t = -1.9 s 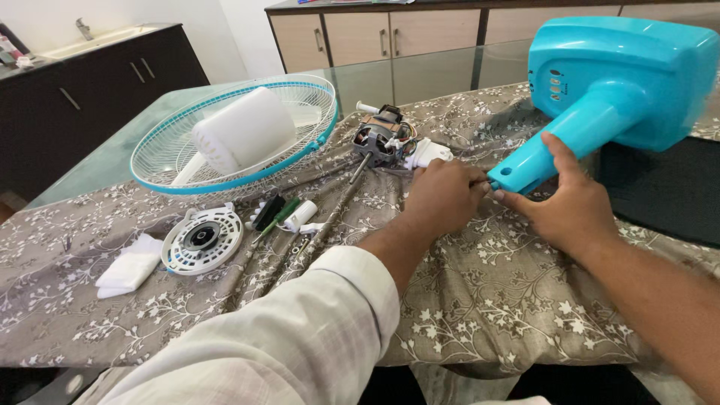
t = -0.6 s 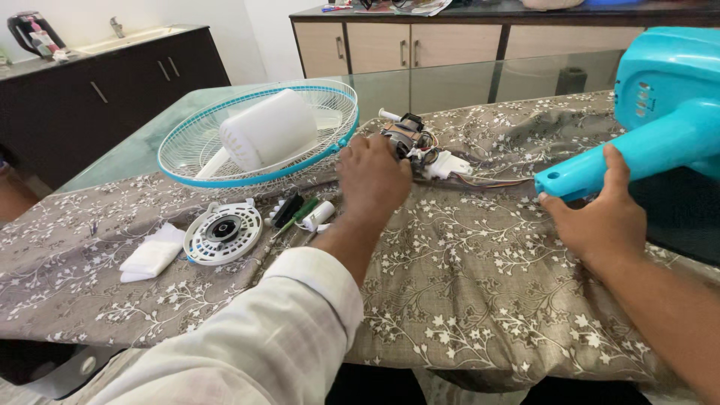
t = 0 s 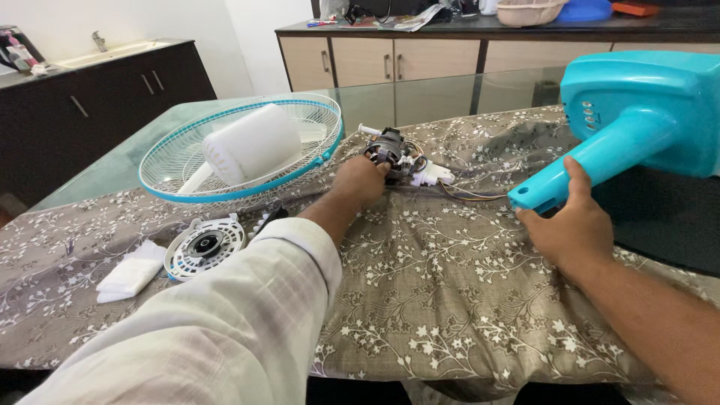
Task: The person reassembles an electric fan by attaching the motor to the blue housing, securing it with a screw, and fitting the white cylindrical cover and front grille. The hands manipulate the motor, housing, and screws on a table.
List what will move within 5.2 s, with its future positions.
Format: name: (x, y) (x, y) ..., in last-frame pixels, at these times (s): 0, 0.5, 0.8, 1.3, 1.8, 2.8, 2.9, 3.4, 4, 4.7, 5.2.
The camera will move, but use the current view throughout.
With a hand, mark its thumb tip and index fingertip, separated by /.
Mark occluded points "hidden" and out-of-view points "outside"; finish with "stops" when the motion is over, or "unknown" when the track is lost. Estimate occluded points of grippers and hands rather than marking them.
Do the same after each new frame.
blue fan base housing: (636, 126) (655, 152) (653, 152) (649, 154) (645, 152) (648, 147) (649, 153) (629, 184) (628, 208) (645, 193) (639, 197)
fan motor with white bracket: (391, 155) (410, 173) (420, 196) (397, 181) (387, 178) stops
left hand: (389, 165)/(369, 176) (417, 187)/(415, 210) (420, 213)/(425, 239) (399, 195)/(401, 218) (392, 201)/(387, 220) (470, 247)/(463, 241) (474, 251)/(469, 245) (523, 280)/(489, 247) (523, 245)/(508, 208) (539, 193)/(514, 198) (566, 215)/(530, 220)
right hand: (521, 215)/(577, 158) (557, 196)/(644, 163) (551, 196)/(636, 158) (526, 206)/(541, 175) (525, 209)/(540, 181) (683, 179)/(686, 173) (681, 178)/(682, 168) (590, 173)/(610, 179) (541, 262)/(532, 233) (543, 267)/(537, 192) (552, 260)/(543, 242)

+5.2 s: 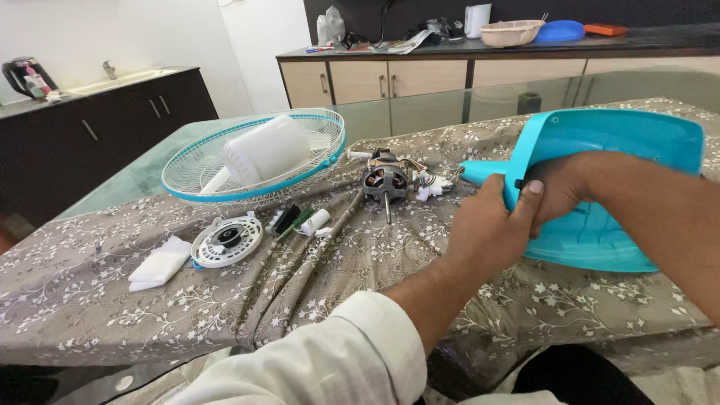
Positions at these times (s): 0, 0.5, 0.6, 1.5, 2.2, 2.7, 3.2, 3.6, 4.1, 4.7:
blue fan base housing: (596, 174) (594, 164) (593, 158) (609, 169) (589, 150) (584, 170) (583, 169) (582, 154) (593, 161) (598, 160)
left hand: (537, 186)/(512, 198) (508, 186)/(490, 180) (512, 189)/(495, 175) (546, 201)/(530, 193) (563, 172)/(516, 174) (626, 192)/(553, 179) (612, 186)/(531, 173) (614, 186)/(529, 160) (565, 196)/(530, 165) (397, 190)/(383, 197)
right hand: (534, 236)/(526, 224) (520, 223)/(520, 212) (521, 205)/(509, 189) (559, 244)/(538, 230) (539, 221)/(538, 207) (571, 197)/(571, 184) (579, 190)/(578, 185) (606, 185)/(597, 163) (602, 190)/(600, 182) (604, 193)/(604, 201)

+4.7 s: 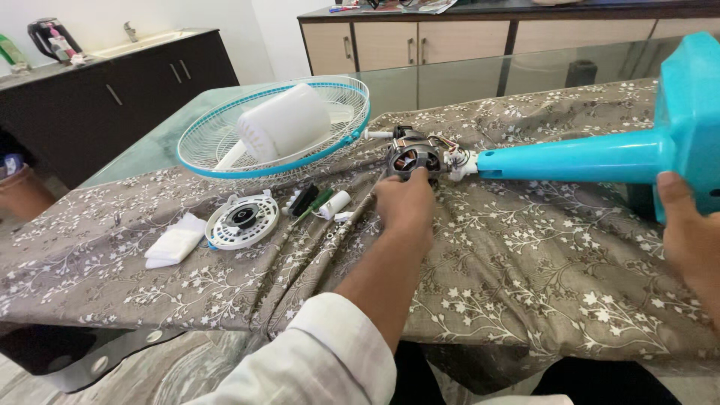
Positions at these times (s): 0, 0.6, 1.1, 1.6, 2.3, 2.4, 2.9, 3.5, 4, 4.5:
blue fan base housing: (666, 144) (653, 127) (634, 125) (632, 122) (650, 121) (651, 121) (655, 122) (653, 122) (638, 126) (629, 120)
fan motor with white bracket: (416, 158) (412, 158) (408, 158) (406, 155) (410, 162) (411, 162) (406, 158) (401, 159) stops
left hand: (421, 172)/(405, 179) (412, 174)/(419, 190) (407, 176)/(412, 191) (410, 179)/(389, 178) (470, 148)/(472, 167) (467, 144)/(470, 167) (452, 140)/(458, 159) (462, 159)/(457, 165) (458, 162)/(457, 161) (463, 161)/(465, 158)
right hand: (668, 184)/(665, 192) (680, 159)/(700, 161) (556, 164)/(552, 177) (544, 169)/(542, 167) (584, 155)/(556, 154) (585, 153)/(554, 153) (594, 150)/(564, 149) (590, 149)/(570, 151) (582, 134)/(561, 146) (576, 125)/(554, 138)

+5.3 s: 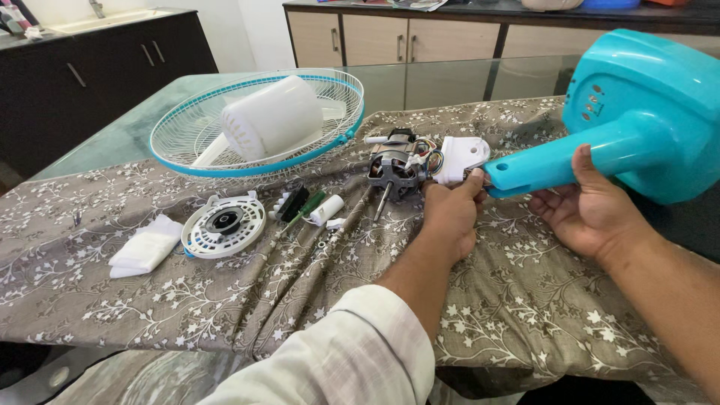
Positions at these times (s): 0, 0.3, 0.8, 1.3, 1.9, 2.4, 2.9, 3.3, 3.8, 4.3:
blue fan base housing: (630, 129) (621, 126) (616, 94) (618, 90) (623, 114) (635, 133) (636, 132) (641, 134) (642, 132) (649, 133)
left hand: (481, 172)/(472, 176) (480, 172)/(483, 176) (463, 165)/(478, 163) (475, 165)/(485, 164) (484, 174)/(480, 175) (445, 160)/(460, 165) (405, 159)/(452, 161) (412, 163)/(443, 166) (428, 167)/(459, 170) (433, 163)/(460, 188)
right hand: (586, 146)/(552, 156) (579, 143)/(548, 149) (547, 116)/(528, 123) (547, 112)/(533, 125) (561, 160)/(549, 143) (559, 183)/(548, 164) (561, 184)/(554, 165) (564, 186)/(553, 166) (567, 182)/(557, 162) (572, 181)/(560, 161)

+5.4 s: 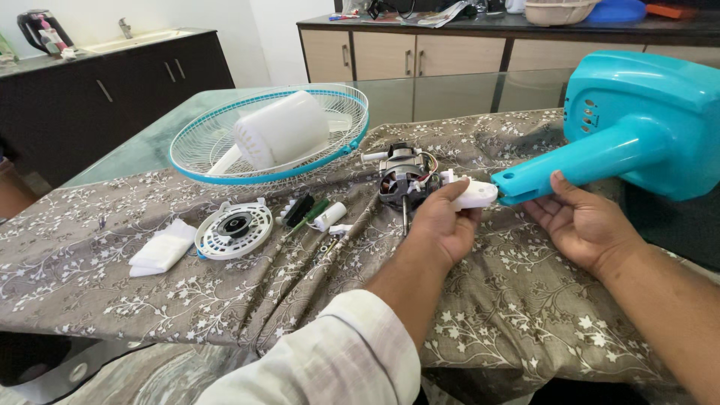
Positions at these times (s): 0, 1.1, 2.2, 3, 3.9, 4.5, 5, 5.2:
blue fan base housing: (630, 135) (625, 134) (625, 137) (632, 148) (617, 155) stops
left hand: (461, 177)/(467, 178) (457, 173)/(478, 169) (468, 175)/(475, 174) (482, 194)/(486, 201) (312, 211)/(308, 207) (287, 226)/(288, 214) (332, 262)/(326, 253) (328, 253)/(325, 251)
right hand: (557, 174)/(545, 171) (538, 180)/(532, 170) (533, 179)/(525, 172) (538, 179)/(535, 176) (438, 258)/(463, 263) stops

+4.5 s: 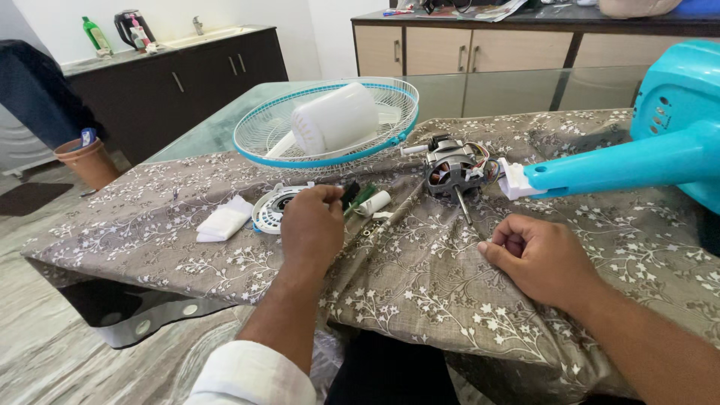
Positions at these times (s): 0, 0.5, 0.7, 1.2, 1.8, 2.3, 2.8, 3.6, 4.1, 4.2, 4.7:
metal screw: hidden hidden hidden hidden (493, 236) (507, 222) (505, 228) (551, 187) (550, 159) stops
left hand: (337, 201)/(339, 191) (376, 238)/(371, 230) (373, 230)/(370, 228) (363, 226)/(356, 224) (488, 232)/(485, 234) (365, 219)/(362, 214) (371, 228)/(361, 217) (437, 203)/(437, 203) (538, 211)/(538, 206) (543, 203)/(541, 198) (524, 188)/(537, 179)
right hand: (478, 248)/(501, 250) (480, 248)/(503, 250) (480, 247)/(501, 249) (480, 247)/(501, 250) (488, 248)/(484, 233) (510, 224)/(508, 230) (502, 228)/(502, 236) (544, 188)/(568, 172) (547, 153)/(563, 144) (545, 154)/(557, 146) (546, 159)/(550, 148)

